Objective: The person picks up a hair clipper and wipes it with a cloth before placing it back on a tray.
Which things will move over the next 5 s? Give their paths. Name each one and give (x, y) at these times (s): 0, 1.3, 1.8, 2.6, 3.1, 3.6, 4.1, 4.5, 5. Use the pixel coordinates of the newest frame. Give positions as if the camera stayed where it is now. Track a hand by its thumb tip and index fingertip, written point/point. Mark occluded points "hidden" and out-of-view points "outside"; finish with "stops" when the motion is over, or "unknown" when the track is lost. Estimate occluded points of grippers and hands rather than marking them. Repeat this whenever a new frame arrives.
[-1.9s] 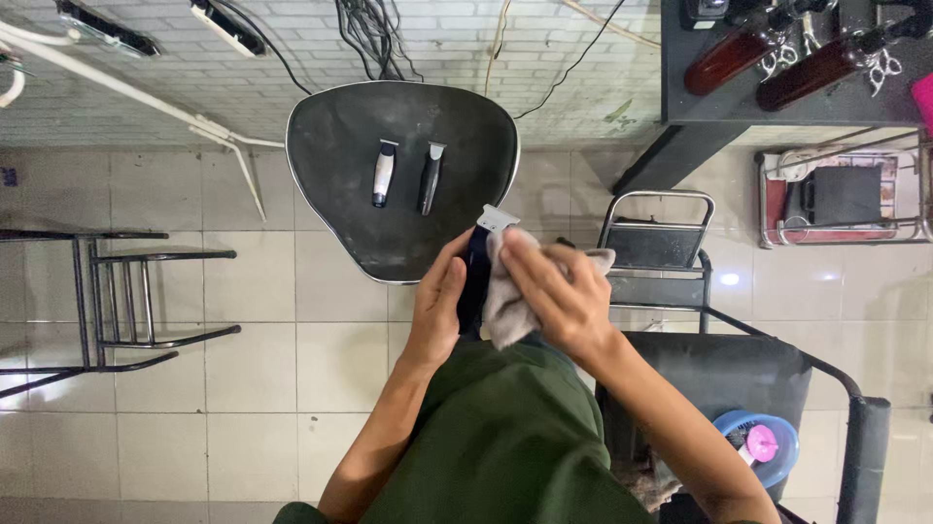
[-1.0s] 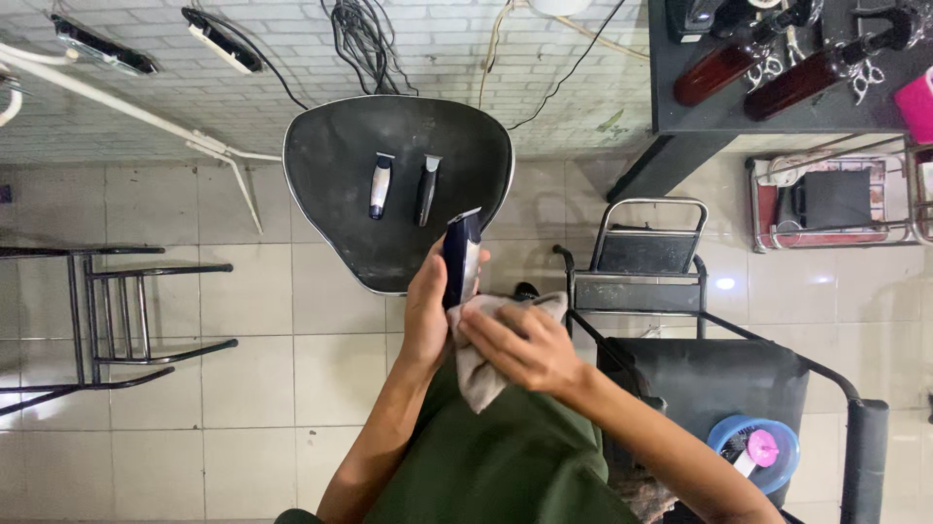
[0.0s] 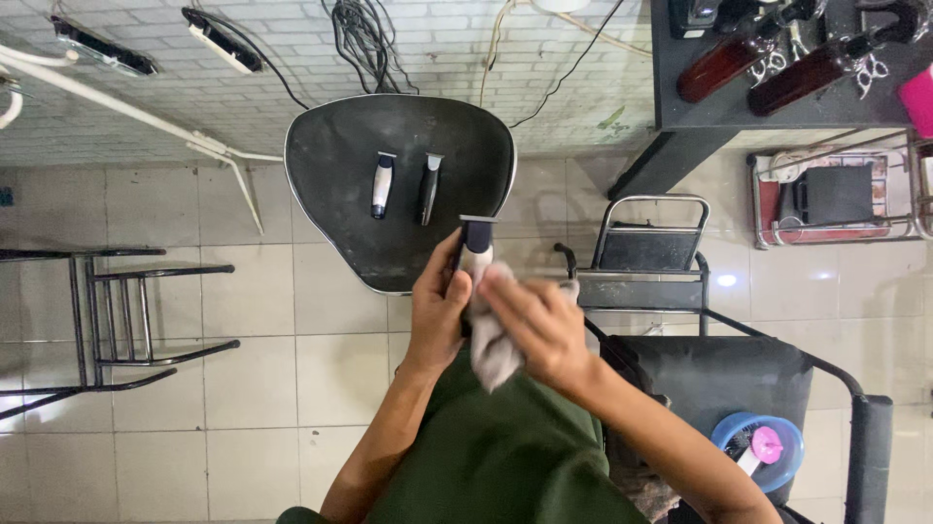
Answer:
navy and silver hair clipper: (472, 268) (461, 291) (457, 300) hidden (431, 296) (421, 322) (316, 268) (387, 211) (401, 150)
grey cloth: (497, 332) (504, 318) (497, 314) (478, 356) (480, 337) (484, 306) (489, 342) (526, 327) (545, 318)
left hand: (456, 278)/(474, 232) (449, 270)/(477, 237) (443, 265)/(478, 233) (426, 248)/(448, 209) (409, 247)/(453, 227) (424, 255)/(458, 225) (369, 216)/(374, 196) (395, 212)/(382, 199) (419, 185)/(398, 170)
right hand: (496, 314)/(487, 279) (501, 307)/(490, 265) (503, 304)/(487, 262) (479, 339)/(467, 302) (479, 330)/(476, 277) (474, 308)/(480, 253) (491, 354)/(484, 305) (531, 345)/(519, 296) (548, 332)/(540, 286)

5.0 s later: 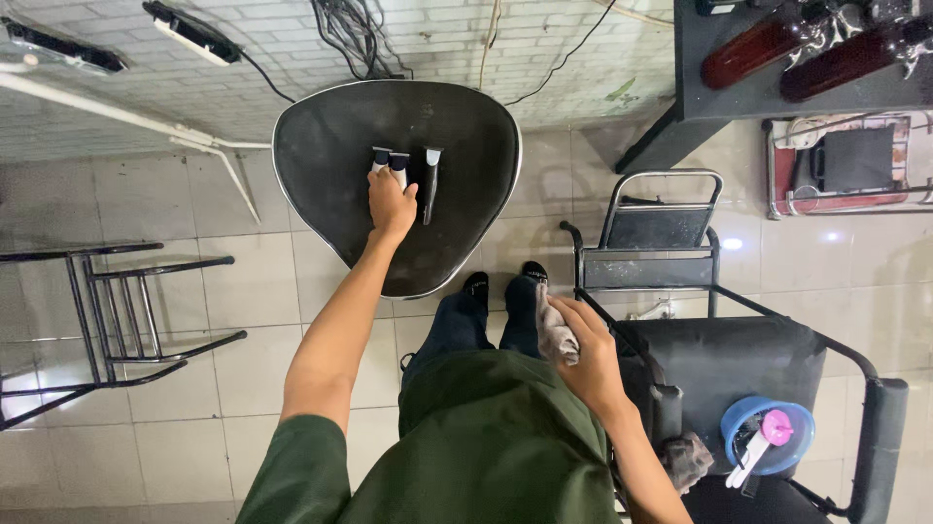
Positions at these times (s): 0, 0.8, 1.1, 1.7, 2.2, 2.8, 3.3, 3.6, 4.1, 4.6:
navy and silver hair clipper: (398, 175) (404, 166) (402, 170) (382, 200) stops
navy and silver hair clipper: (379, 164) (379, 164) (379, 164) (379, 177) (355, 179) (442, 243) (508, 242) (496, 243) (487, 245) (479, 235)
grey cloth: (555, 329) (559, 327) (557, 329) (559, 330) (553, 323) (583, 289) (591, 257) (560, 291) (543, 310) (535, 308)
left hand: (415, 185)/(393, 170) (416, 190)/(391, 168) (416, 194)/(392, 170) (391, 187)/(372, 186) (370, 185)/(362, 193) (439, 252)/(446, 230) (513, 266)/(494, 221) (510, 277)/(482, 224) (481, 279)/(461, 223) (458, 266)/(465, 213)
right hand: (559, 343)/(549, 298) (562, 341)/(554, 297) (560, 342)/(552, 298) (562, 340)/(553, 300) (558, 330)/(546, 295) (586, 294)/(569, 265) (572, 236)/(555, 206) (536, 268)/(520, 248) (526, 276)/(503, 273) (514, 279)/(495, 276)

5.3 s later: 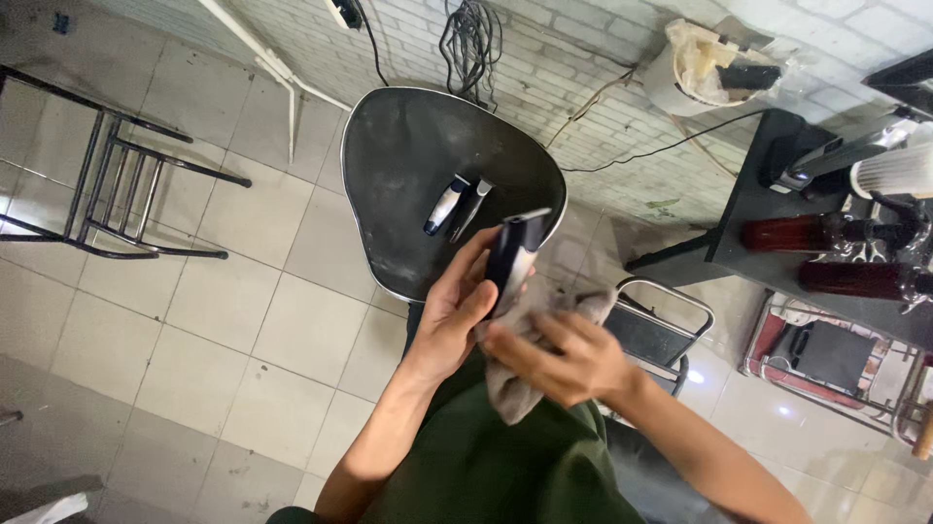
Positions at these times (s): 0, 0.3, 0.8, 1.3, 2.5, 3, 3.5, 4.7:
navy and silver hair clipper: (510, 265) (515, 270) (514, 275) (520, 272) (507, 270) (507, 264) (509, 276) (502, 293)
grey cloth: (525, 358) (547, 328) (549, 328) (554, 329) (519, 354) (513, 354) (517, 355) (537, 323)
left hand: (486, 284)/(497, 230) (512, 295)/(519, 237) (494, 285)/(515, 238) (496, 286)/(516, 245) (485, 278)/(505, 247) (498, 277)/(506, 234) (478, 271)/(504, 244) (492, 312)/(499, 263)
right hand: (511, 342)/(496, 337) (544, 298)/(541, 274) (556, 292)/(542, 276) (557, 293)/(541, 278) (523, 331)/(500, 316) (522, 334)/(501, 311) (523, 328)/(503, 306) (544, 305)/(525, 279)

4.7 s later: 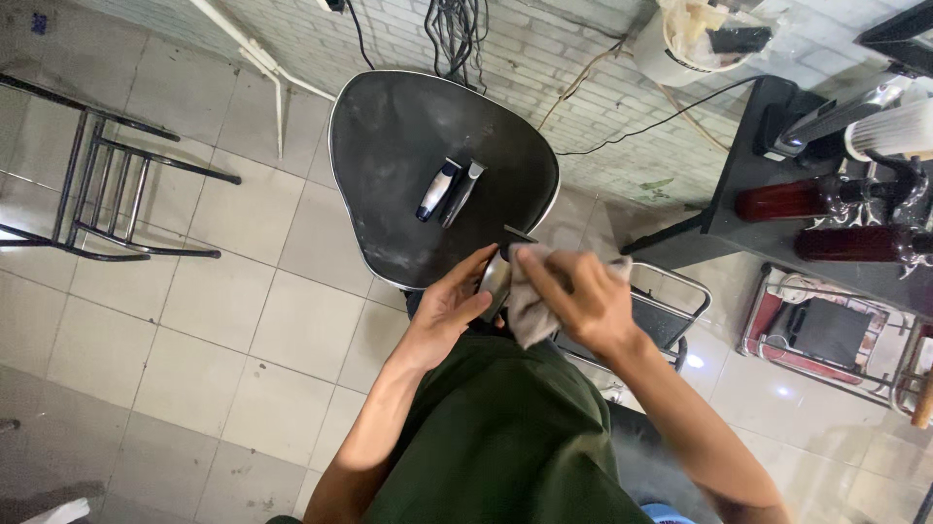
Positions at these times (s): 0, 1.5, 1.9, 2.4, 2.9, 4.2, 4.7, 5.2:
navy and silver hair clipper: (499, 275) (495, 249) (488, 247) (473, 243) (493, 256) (493, 260) (466, 249) (474, 255)
grey cloth: (535, 303) (521, 322) (513, 343) (517, 342) (524, 330) (530, 292) (520, 334) (525, 350)
left hand: (489, 295)/(495, 246) (476, 264)/(485, 226) (465, 253)/(485, 221) (449, 249)/(481, 227) (480, 263)/(508, 237) (463, 252)/(501, 225) (438, 244)/(455, 223) (451, 244)/(462, 228)
right hand: (541, 285)/(521, 258) (523, 305)/(494, 280) (507, 323)/(477, 301) (521, 322)/(492, 297) (530, 308)/(510, 279) (525, 295)/(518, 243) (518, 321)/(514, 283) (516, 323)/(500, 310)

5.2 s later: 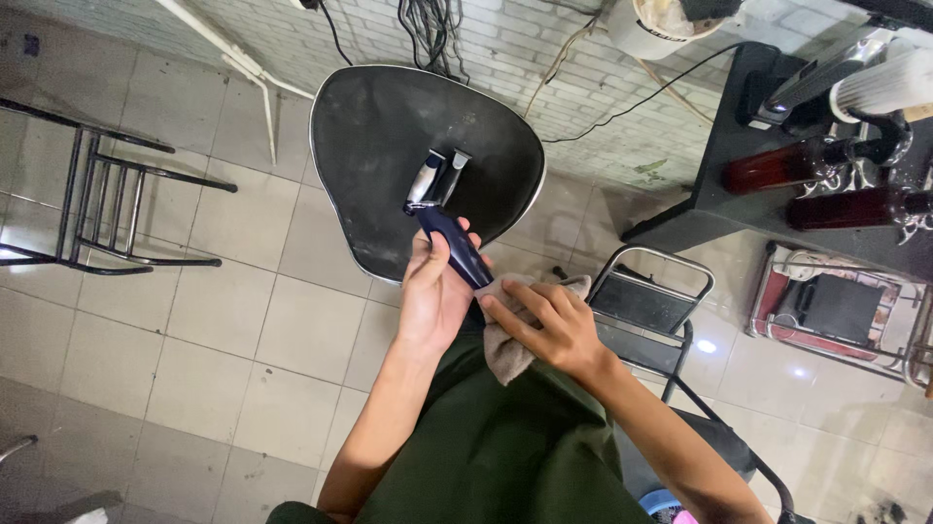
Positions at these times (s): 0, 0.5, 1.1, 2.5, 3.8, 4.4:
navy and silver hair clipper: (450, 245) (421, 242) (400, 187) (419, 166) (412, 184) (412, 184)
grey cloth: (513, 338) (530, 316) (538, 306) (551, 344) (647, 357) (675, 356)
amber spray bottle: (778, 167) (778, 167) (778, 167) (778, 167) (778, 167) (761, 174)
left hand: (433, 236)/(444, 220) (408, 225)/(414, 218) (408, 192)/(395, 178) (426, 177)/(409, 157) (756, 220)/(770, 167) (779, 207)/(781, 158)
right hand: (504, 312)/(485, 299) (524, 320)/(511, 283) (538, 309)/(535, 278) (551, 341)/(564, 330) (645, 353)/(651, 352) (674, 350)/(677, 350)

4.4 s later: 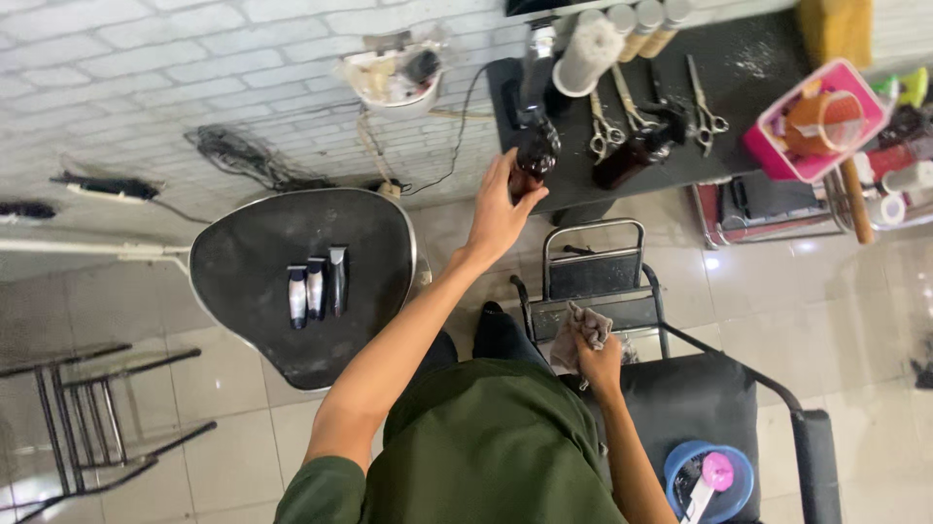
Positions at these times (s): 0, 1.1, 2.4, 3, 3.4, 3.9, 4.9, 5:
grey cloth: (580, 333) (492, 326) (499, 332) (483, 327) (478, 323) (494, 321) (577, 333) (589, 334)
amber spray bottle: (532, 160) (235, 294) (253, 252) (252, 255) (254, 259) (253, 242) stops
left hand: (543, 190)/(520, 150) (251, 290)/(232, 295) (265, 253)/(237, 250) (264, 257)/(231, 251) (267, 270)/(221, 259) (318, 271)/(266, 291) (550, 216)/(535, 190) (593, 200)/(575, 159)
right hand: (576, 328)/(582, 325) (484, 327)/(491, 322) (492, 332)/(499, 326) (476, 324)/(483, 320) (470, 322)/(475, 315) (491, 321)/(499, 317) (573, 332)/(579, 329) (586, 332)/(592, 328)

